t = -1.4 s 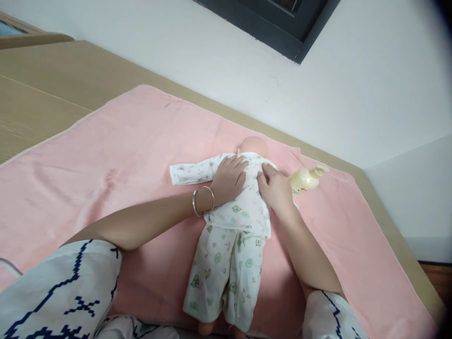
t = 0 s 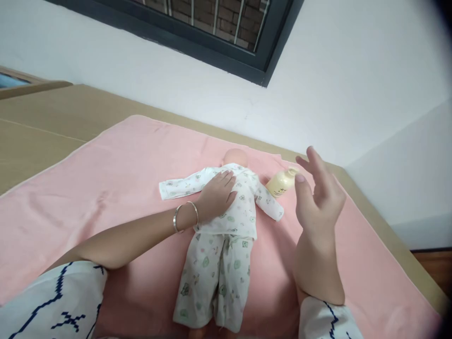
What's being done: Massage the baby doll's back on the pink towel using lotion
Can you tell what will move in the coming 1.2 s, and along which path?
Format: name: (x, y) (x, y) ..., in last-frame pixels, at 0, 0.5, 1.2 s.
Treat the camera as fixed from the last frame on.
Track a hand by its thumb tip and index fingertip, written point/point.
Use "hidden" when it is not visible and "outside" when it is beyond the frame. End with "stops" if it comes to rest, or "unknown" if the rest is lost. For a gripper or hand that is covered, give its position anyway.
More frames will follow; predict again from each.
left hand: (236, 192)/(237, 179) (280, 171)/(288, 182) (254, 162)/(267, 169)
right hand: (300, 177)/(311, 149) (296, 175)/(297, 164) (295, 170)/(290, 178)

